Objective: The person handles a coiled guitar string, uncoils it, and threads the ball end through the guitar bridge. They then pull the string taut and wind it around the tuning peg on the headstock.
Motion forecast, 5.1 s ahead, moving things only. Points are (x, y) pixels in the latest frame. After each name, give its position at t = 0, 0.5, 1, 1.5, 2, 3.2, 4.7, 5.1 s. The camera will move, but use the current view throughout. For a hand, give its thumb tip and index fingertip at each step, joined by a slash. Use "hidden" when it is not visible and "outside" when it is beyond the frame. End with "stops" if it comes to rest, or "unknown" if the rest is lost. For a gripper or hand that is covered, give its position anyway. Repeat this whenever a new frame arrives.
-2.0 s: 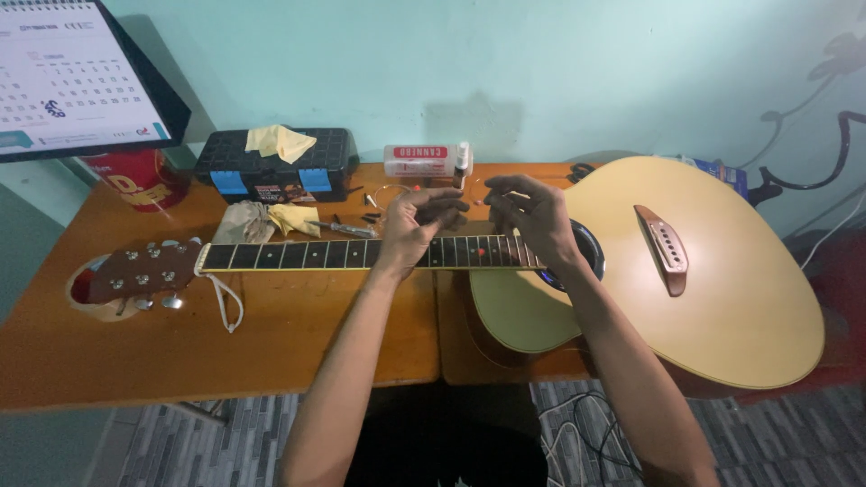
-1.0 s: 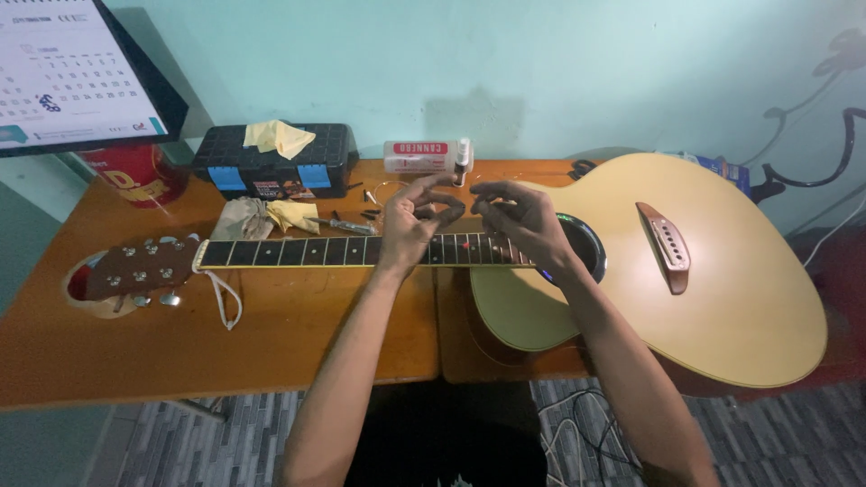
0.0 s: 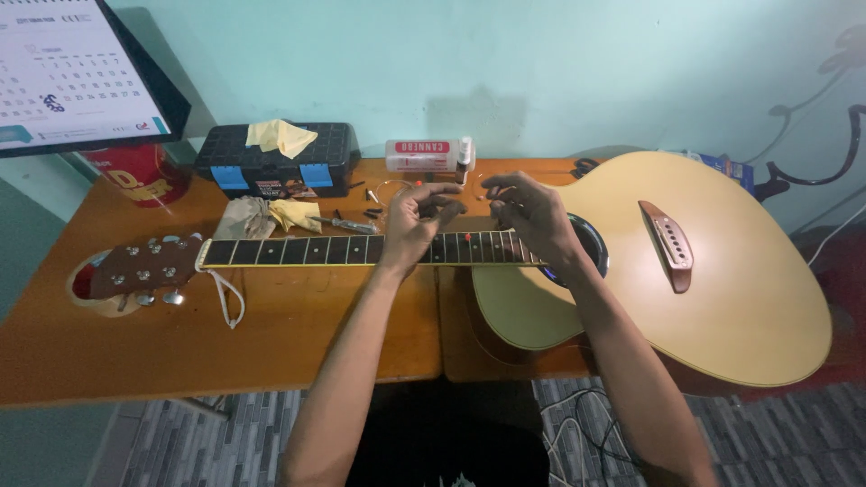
left hand: (468, 207)/(465, 188) (481, 231)/(476, 192) (465, 202)/(453, 175) (465, 208)/(460, 185) (466, 208)/(455, 185) (474, 214)/(464, 188) (452, 198)/(450, 190) (457, 203)/(464, 197)
right hand: (490, 203)/(482, 184) (490, 207)/(484, 181) (484, 216)/(479, 175) (478, 203)/(471, 212) (481, 200)/(466, 209) (485, 214)/(479, 195) stops

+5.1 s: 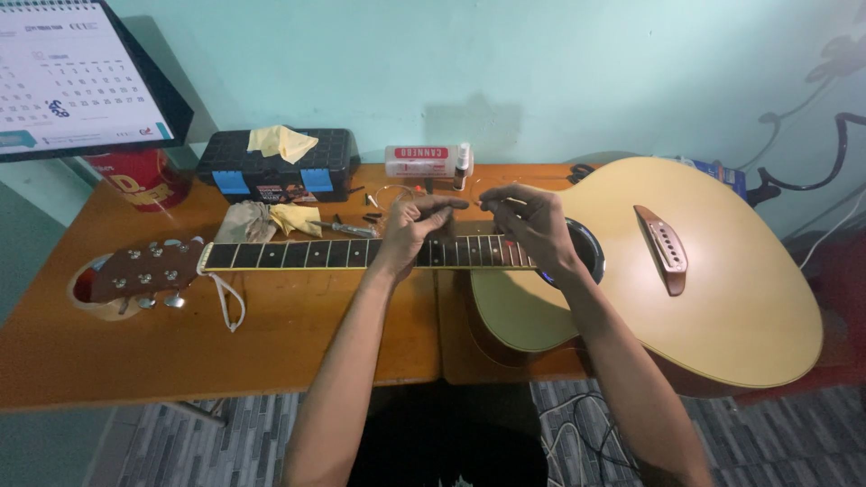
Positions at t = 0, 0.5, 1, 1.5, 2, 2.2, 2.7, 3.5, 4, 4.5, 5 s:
left hand: (456, 207)/(463, 201) (468, 221)/(466, 214) (471, 226)/(468, 216) (465, 218)/(465, 210) (464, 214)/(467, 208) (472, 221)/(471, 214) (457, 209)/(461, 218) (462, 206)/(454, 197) (456, 194)/(442, 179) (465, 203)/(454, 189) (465, 207)/(464, 195)
right hand: (491, 204)/(482, 195) (488, 207)/(480, 197) (486, 205)/(478, 195) (482, 217)/(473, 207) (480, 214)/(474, 203) (481, 213)/(474, 206) (477, 218)/(471, 214) (486, 207)/(486, 191) (473, 210)/(468, 196) (474, 202)/(471, 195) (467, 208)/(469, 201)

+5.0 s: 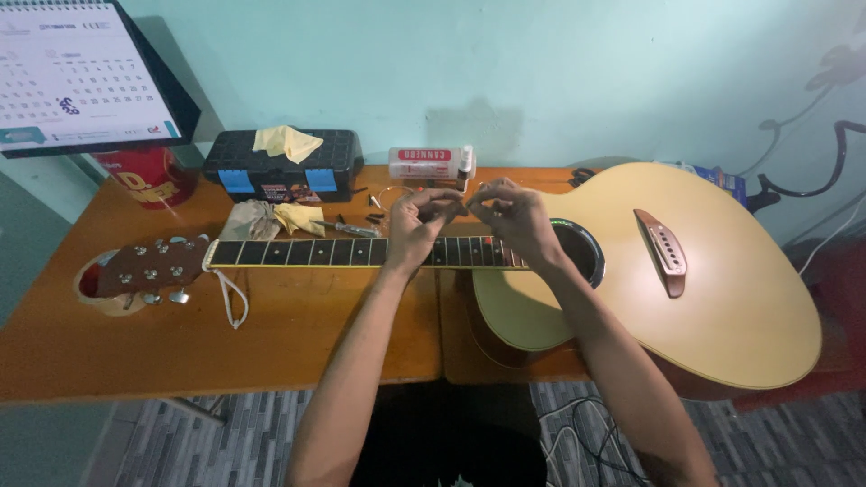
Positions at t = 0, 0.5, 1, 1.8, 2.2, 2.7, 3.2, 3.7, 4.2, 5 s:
left hand: (467, 207)/(466, 195) (474, 219)/(468, 191) (467, 206)/(456, 189) (459, 211)/(463, 200) (460, 210)/(463, 199) (460, 211)/(459, 190) (469, 211)/(461, 188) (467, 211)/(469, 194) (446, 201)/(455, 193) (463, 214)/(465, 203)
right hand: (469, 208)/(471, 201) (475, 211)/(465, 205) (483, 211)/(479, 198) (481, 205)/(479, 188) (479, 211)/(477, 192) (487, 202)/(487, 187) (476, 215)/(471, 199) (489, 199)/(482, 197) (479, 220)/(479, 193) (485, 205)/(481, 196)

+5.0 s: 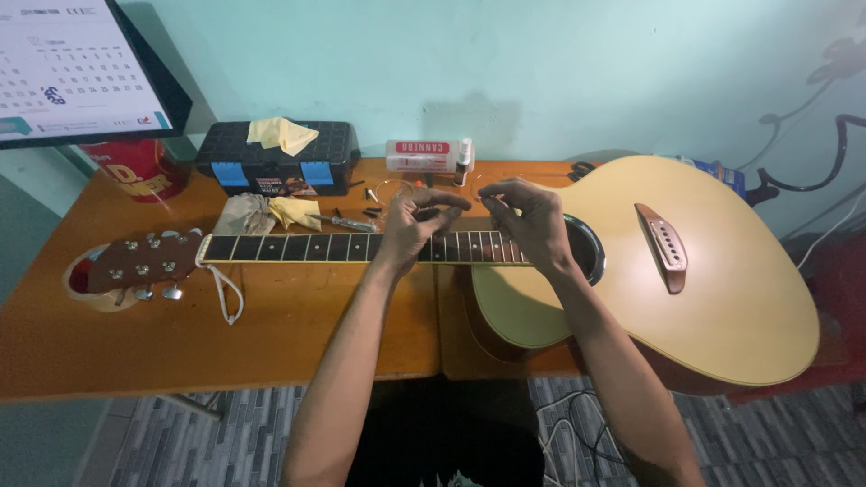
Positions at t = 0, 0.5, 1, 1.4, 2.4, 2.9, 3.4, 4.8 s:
left hand: (462, 208)/(465, 198) (468, 208)/(456, 185) (465, 208)/(458, 193) (464, 212)/(461, 196) (457, 207)/(454, 193) (458, 201)/(450, 186) (462, 207)/(465, 198) (461, 210)/(456, 197)
right hand: (484, 199)/(480, 190) (477, 210)/(479, 187) (479, 204)/(481, 188) (486, 196)/(488, 183) (490, 194)/(488, 178) (500, 187)/(509, 162) (484, 202)/(486, 179) (491, 203)/(478, 191)

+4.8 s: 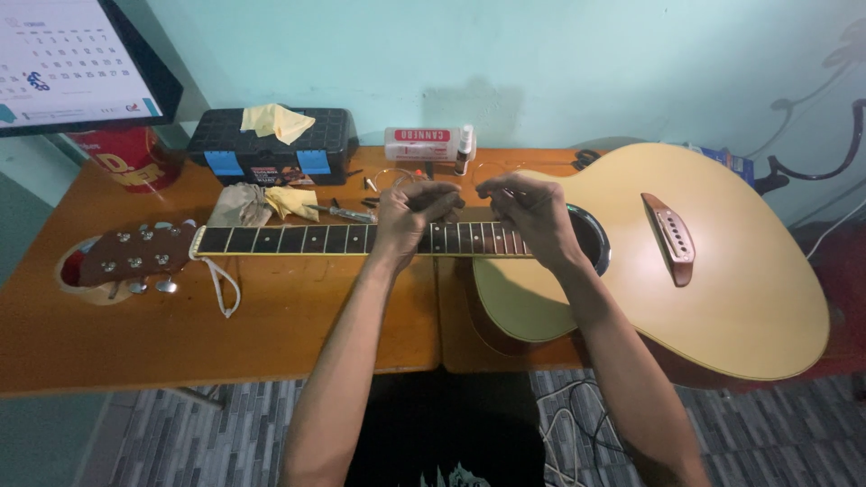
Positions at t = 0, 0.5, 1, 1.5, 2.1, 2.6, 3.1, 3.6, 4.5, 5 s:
left hand: (461, 201)/(456, 187) (465, 194)/(459, 184) (466, 198)/(458, 172) (467, 208)/(467, 187) (467, 203)/(465, 192) (456, 203)/(465, 182) (457, 203)/(466, 181) (444, 197)/(444, 153) (462, 190)/(458, 161) (465, 199)/(464, 174)
right hand: (493, 193)/(480, 181) (487, 199)/(471, 196) (486, 190)/(475, 189) (494, 188)/(480, 180) (489, 188)/(486, 185) (494, 189)/(487, 171) (507, 178)/(499, 183) (503, 189)/(486, 191) (508, 186)/(495, 189) (498, 191)/(487, 195)

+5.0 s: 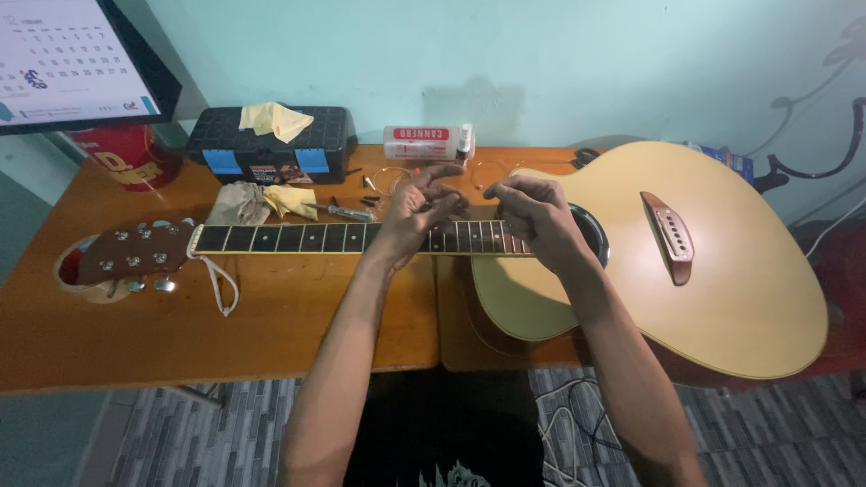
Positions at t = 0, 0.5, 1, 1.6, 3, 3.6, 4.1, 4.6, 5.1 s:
left hand: (463, 198)/(462, 172) (446, 188)/(447, 162) (461, 195)/(456, 187) (464, 204)/(461, 195) (473, 225)/(473, 192) (479, 215)/(475, 194) (470, 209)/(468, 194) (462, 200)/(454, 178) (473, 213)/(466, 181)
right hand: (496, 189)/(485, 194) (495, 186)/(486, 190) (497, 178)/(487, 182) (481, 196)/(480, 194) (477, 227)/(474, 220) (474, 224)/(473, 216) (488, 193)/(482, 191) (478, 210)/(474, 200) (471, 207)/(463, 199)

